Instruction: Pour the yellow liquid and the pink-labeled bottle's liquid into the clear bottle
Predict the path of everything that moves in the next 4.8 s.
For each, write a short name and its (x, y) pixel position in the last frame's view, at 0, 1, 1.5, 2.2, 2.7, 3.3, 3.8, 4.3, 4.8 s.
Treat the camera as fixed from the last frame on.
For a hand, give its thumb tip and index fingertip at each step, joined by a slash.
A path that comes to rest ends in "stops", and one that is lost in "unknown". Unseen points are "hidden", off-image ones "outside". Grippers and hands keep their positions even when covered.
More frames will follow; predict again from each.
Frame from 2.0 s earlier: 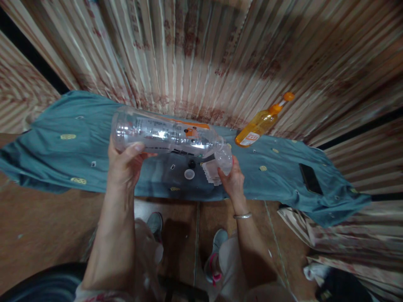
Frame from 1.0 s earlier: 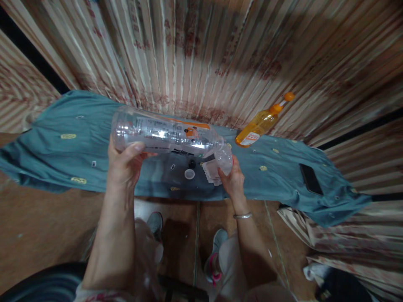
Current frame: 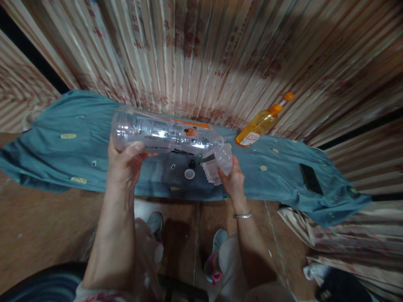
left hand: (144, 146)/(125, 115) (146, 146)/(120, 112) (145, 146)/(122, 113) (145, 146)/(118, 111) (145, 146)/(126, 118) (145, 145)/(130, 127) stops

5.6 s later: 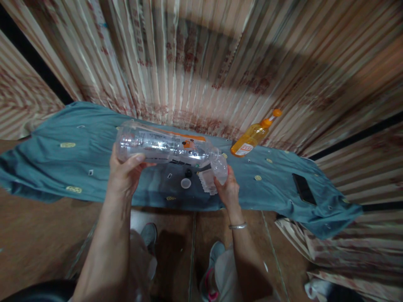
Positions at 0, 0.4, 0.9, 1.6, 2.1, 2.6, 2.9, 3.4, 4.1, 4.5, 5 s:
left hand: (146, 157)/(132, 139) (146, 156)/(132, 139) (153, 157)/(137, 132) (154, 156)/(140, 134) (152, 156)/(136, 133) (151, 156)/(136, 131) (152, 156)/(132, 130) (152, 156)/(134, 129) (152, 156)/(131, 128) stops

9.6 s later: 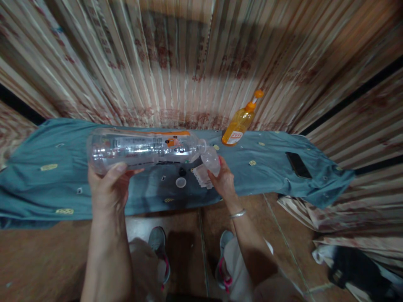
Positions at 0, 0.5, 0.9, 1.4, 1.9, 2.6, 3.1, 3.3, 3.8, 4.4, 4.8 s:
left hand: (130, 164)/(107, 139) (130, 165)/(108, 140) (129, 165)/(105, 138) (130, 165)/(106, 139) (131, 165)/(103, 139) (131, 165)/(100, 138) (131, 165)/(100, 139) (130, 165)/(107, 145) (130, 165)/(107, 148) stops

